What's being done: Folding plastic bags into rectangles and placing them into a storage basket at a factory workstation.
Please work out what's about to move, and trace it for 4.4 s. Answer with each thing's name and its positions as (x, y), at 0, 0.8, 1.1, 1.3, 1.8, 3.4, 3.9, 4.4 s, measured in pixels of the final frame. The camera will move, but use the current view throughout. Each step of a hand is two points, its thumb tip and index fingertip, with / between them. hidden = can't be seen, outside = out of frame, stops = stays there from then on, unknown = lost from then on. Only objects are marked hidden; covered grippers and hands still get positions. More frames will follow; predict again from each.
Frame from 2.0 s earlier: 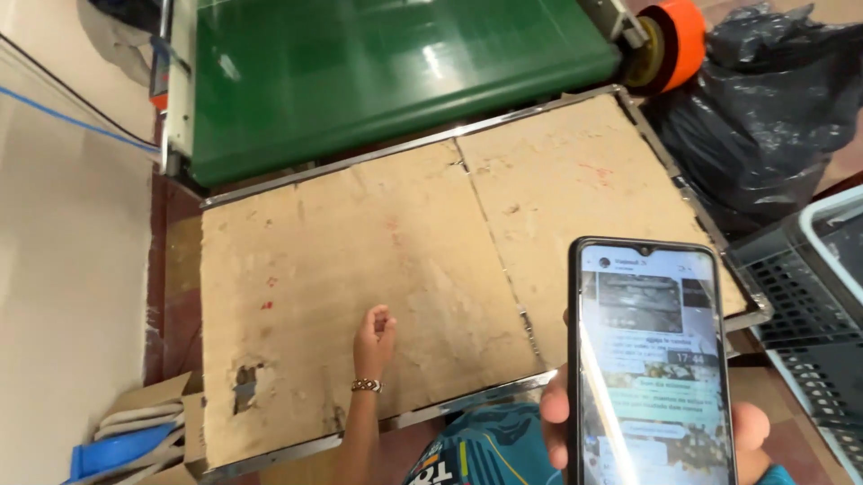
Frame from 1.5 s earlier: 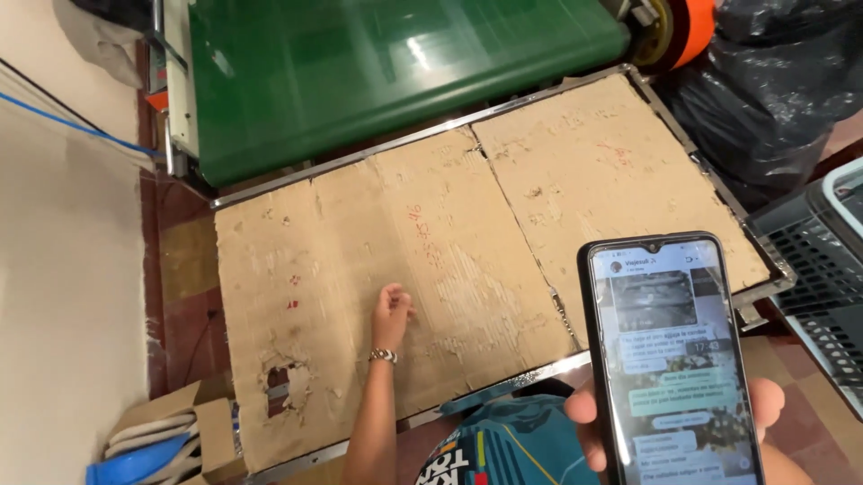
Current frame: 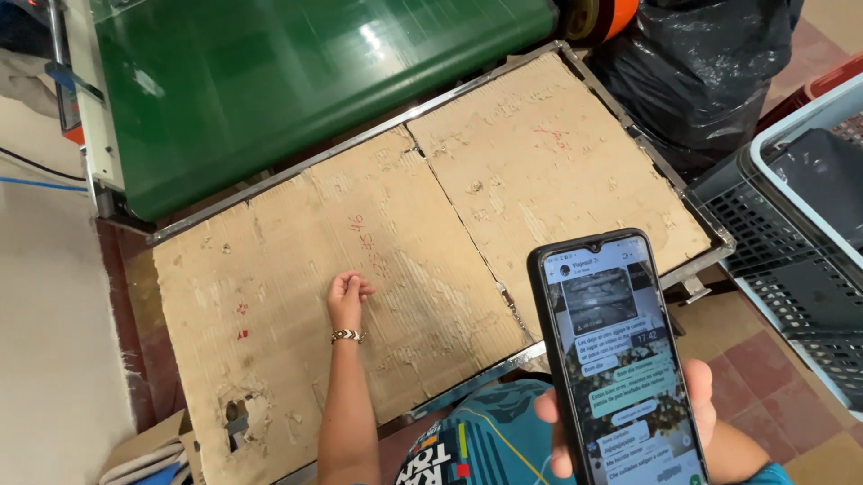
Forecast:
black smartphone: (618, 370) (691, 264) (734, 206) (724, 191) (733, 185) (662, 216) stops
black plastic bags: hidden hidden hidden hidden (419, 29) (551, 257) (542, 201) (534, 150)
left hand: (355, 278)/(359, 275) (423, 157)/(432, 166) (436, 99)/(444, 112) (436, 85)/(444, 103) (441, 74)/(444, 92) (573, 428)/(513, 388) unknown
right hand: (697, 365)/(555, 364) (763, 244)/(651, 240) (790, 178)/(691, 195) (778, 165)/(678, 193) (792, 154)/(672, 203) (651, 315)/(665, 273) (698, 281)/(691, 258) (605, 254)/(615, 211)

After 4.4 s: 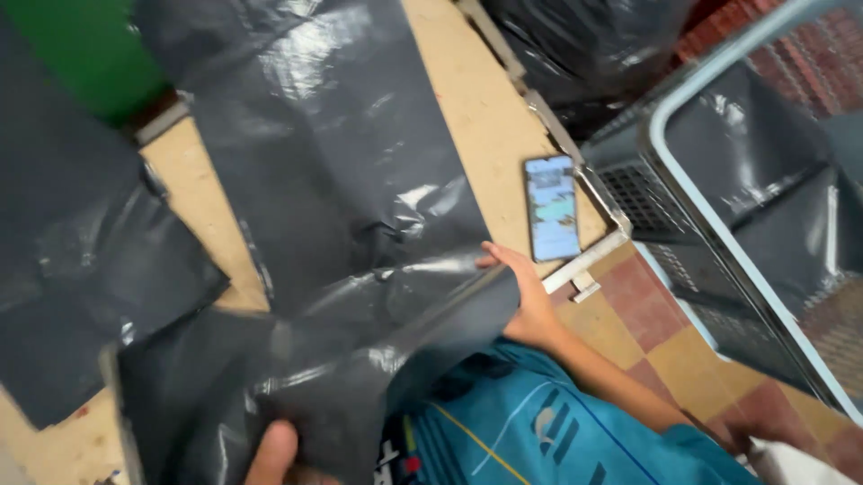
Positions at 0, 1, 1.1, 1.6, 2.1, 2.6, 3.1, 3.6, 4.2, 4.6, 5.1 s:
black plastic bags: (344, 229) (350, 187) (351, 189) (375, 225) (366, 275) (414, 293) (433, 253) (421, 260) stops
black plastic bags: (81, 242) (81, 242) (81, 242) (81, 242) (81, 242) (81, 242) (81, 242) (81, 242) outside outside (95, 379)
left hand: (295, 350)/(296, 376) (313, 318)/(283, 314) (321, 300)/(288, 288) (239, 194)/(312, 186) (298, 322)/(275, 316) (386, 295)/(394, 310) (365, 240)/(349, 239) (134, 323)/(81, 318) (166, 412)/(175, 395) (160, 307)/(173, 304) outside/(116, 470)
right hand: (473, 303)/(484, 247) (477, 198)/(486, 157) (456, 151)/(458, 107) (417, 133)/(414, 126) (458, 310)/(439, 278) (417, 367)/(411, 357) (483, 289)/(475, 294) (227, 238)/(230, 229) (60, 270)/(88, 252) (8, 290)/(42, 262) (226, 420)/(222, 356)

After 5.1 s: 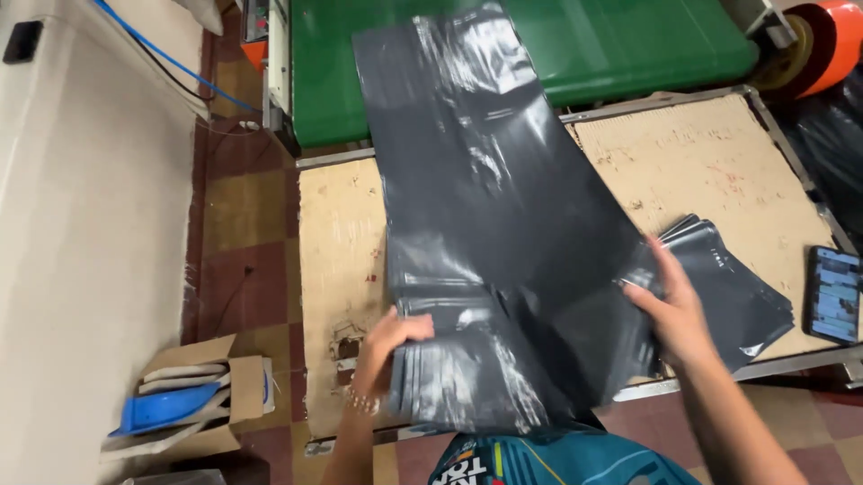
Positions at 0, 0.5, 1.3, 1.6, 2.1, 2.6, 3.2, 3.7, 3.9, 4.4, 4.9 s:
black plastic bags: (721, 290) (721, 290) (721, 290) (721, 290) (721, 290) (721, 290) (721, 290) (721, 290) (751, 289) (844, 286) outside
black plastic bags: (499, 229) (505, 241) (490, 233) (510, 254) (488, 270) (510, 299) (523, 292) (649, 298) (699, 284) (688, 293) outside
left hand: (400, 322)/(423, 321) (396, 226)/(395, 228) (500, 192)/(499, 185) (398, 185)/(443, 193) (424, 277)/(399, 257) (508, 353)/(492, 352) (489, 264)/(472, 257) (627, 252)/(617, 239) (675, 235)/(660, 223) (682, 241)/(653, 227) outside
right hand: (629, 285)/(652, 235) (646, 195)/(630, 201) (537, 143)/(548, 134) (571, 195)/(571, 187) (590, 316)/(573, 276) (503, 377)/(494, 363) (565, 324)/(556, 332) (705, 329)/(720, 321) (774, 315)/(791, 311) (775, 316)/(821, 300) outside

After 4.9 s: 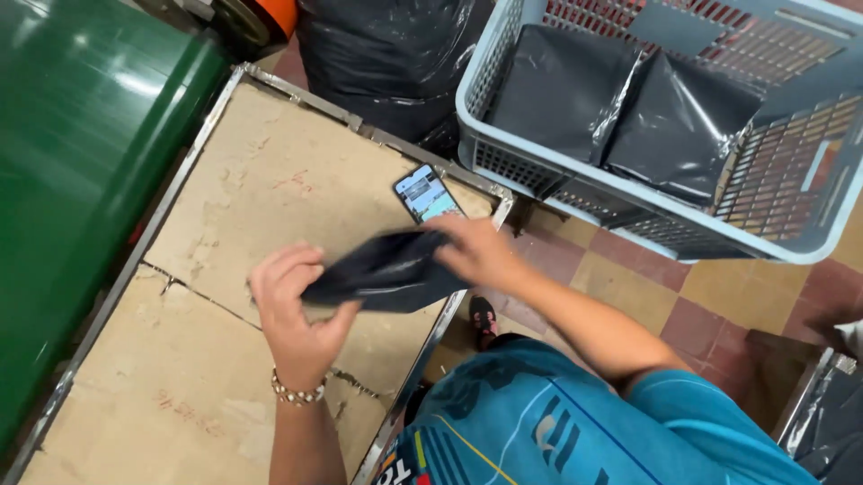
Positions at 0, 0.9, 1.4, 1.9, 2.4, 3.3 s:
black smartphone: (429, 198) (429, 198) (429, 198) (429, 198) (429, 198) (386, 290)
black plastic bags: (387, 267) (578, 75) stops
left hand: (352, 284)/(317, 278) (299, 353)/(288, 354) (298, 357)/(288, 358) (289, 362)/(285, 362) (271, 372)/(273, 371) (346, 313)/(345, 297)
right hand: (436, 243)/(421, 218) (486, 241)/(471, 229) (477, 228)/(463, 220) (481, 217)/(466, 192) (483, 209)/(463, 198) (393, 361)/(385, 266)

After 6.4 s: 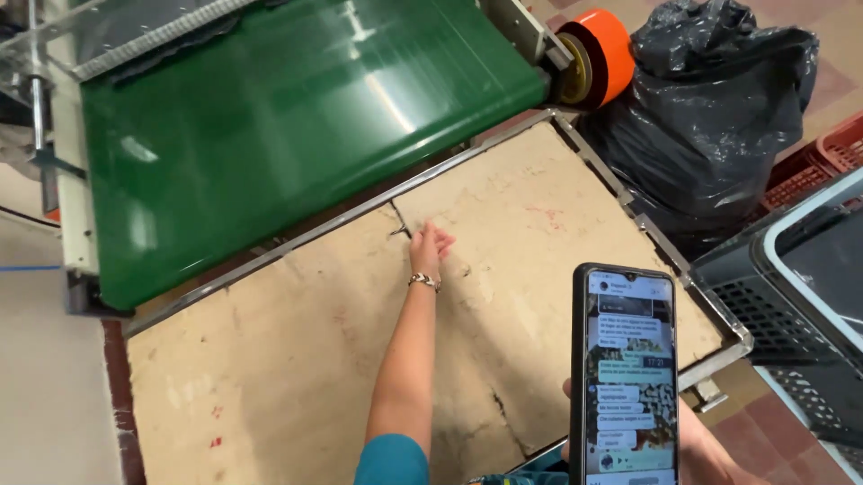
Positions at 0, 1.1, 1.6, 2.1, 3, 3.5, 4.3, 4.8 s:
black smartphone: (626, 384) hidden hidden hidden (817, 305) (772, 334) (675, 312) (675, 312)
black plastic bags: hidden (427, 114) (554, 329) (522, 253) (476, 224) (468, 243) (486, 269) (487, 276)
left hand: (427, 221)/(436, 232) (463, 201)/(461, 212) outside/(633, 453) (480, 153)/(497, 161) (449, 344)/(439, 367) (443, 363)/(432, 376) (465, 387)/(434, 372) (504, 272)/(494, 258)

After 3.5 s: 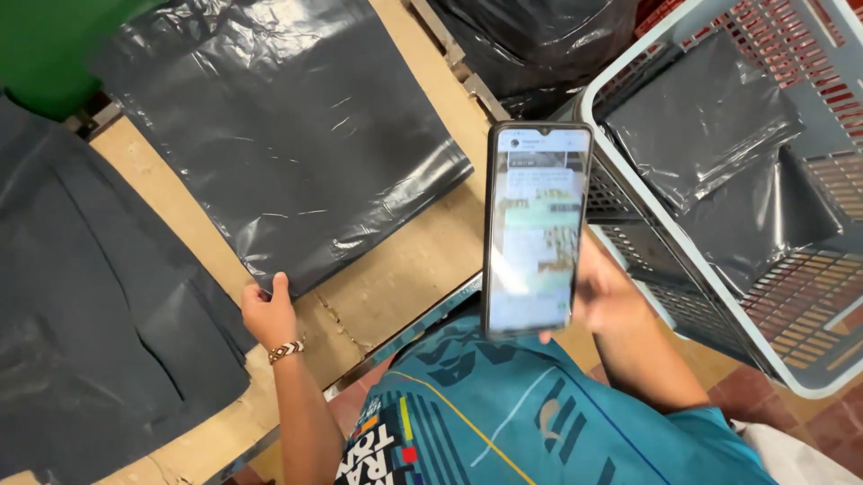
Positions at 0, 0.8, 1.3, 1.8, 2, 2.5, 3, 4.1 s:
black smartphone: (535, 230) (503, 191) stops
black plastic bags: (283, 135) (292, 172) (312, 175) (330, 231) (341, 238) (335, 238) (385, 230) (347, 262)
black plastic bags: (94, 296) (94, 296) (94, 296) (94, 296) (94, 296) (94, 296) (94, 296) (27, 342)
left hand: (280, 277)/(271, 293) (291, 305)/(247, 300) (313, 172)/(302, 155) (151, 228)/(216, 204) (192, 235)/(210, 224) (318, 340)/(308, 340) (322, 194)/(347, 233) (161, 336)/(156, 334)
right hand: (580, 321)/(533, 213) (481, 163)/(514, 137) (314, 53)/outside (398, 196)/(397, 200) (417, 229)/(413, 233) (371, 309)/(338, 289) (434, 284)/(430, 283) (216, 268)/(237, 258)

